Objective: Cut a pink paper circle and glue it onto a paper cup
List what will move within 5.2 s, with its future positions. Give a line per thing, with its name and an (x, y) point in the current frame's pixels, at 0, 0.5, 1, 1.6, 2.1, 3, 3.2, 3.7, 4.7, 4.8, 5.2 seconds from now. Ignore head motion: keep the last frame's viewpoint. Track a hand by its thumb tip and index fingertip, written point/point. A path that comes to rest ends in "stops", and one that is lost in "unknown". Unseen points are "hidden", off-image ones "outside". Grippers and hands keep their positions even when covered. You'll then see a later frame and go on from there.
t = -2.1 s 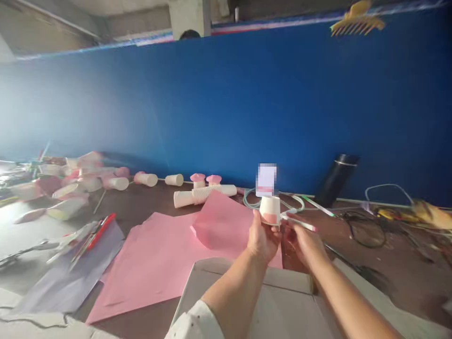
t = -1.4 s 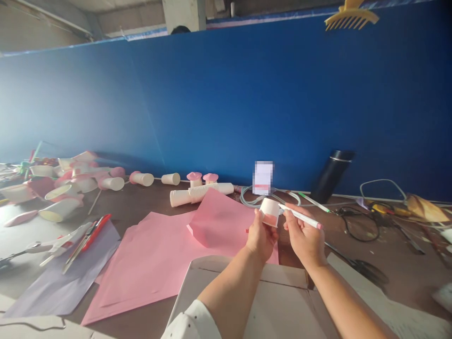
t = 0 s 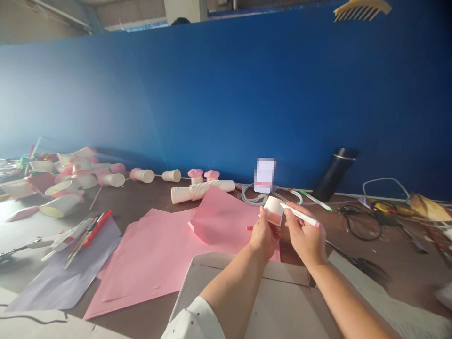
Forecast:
left hand: (262, 205)/(275, 217) (262, 204)/(274, 217) (262, 205)/(275, 217) (262, 205)/(275, 216) (263, 206)/(275, 215) (263, 205)/(275, 216) (263, 205)/(275, 216) (262, 207)/(276, 226) (266, 207)/(280, 229) stops

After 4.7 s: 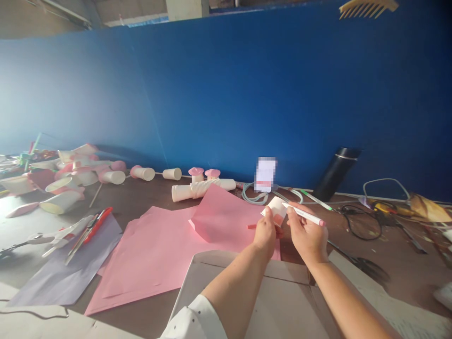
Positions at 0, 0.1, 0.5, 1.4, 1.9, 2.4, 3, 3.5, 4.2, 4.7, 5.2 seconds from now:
left hand: (267, 206)/(280, 228) (267, 206)/(281, 229) (267, 205)/(280, 227) (264, 206)/(278, 226) (265, 205)/(279, 226) (264, 205)/(277, 224) (262, 204)/(275, 218) (262, 205)/(274, 219) (262, 204)/(274, 220) (262, 205)/(274, 219) (261, 205)/(274, 223)

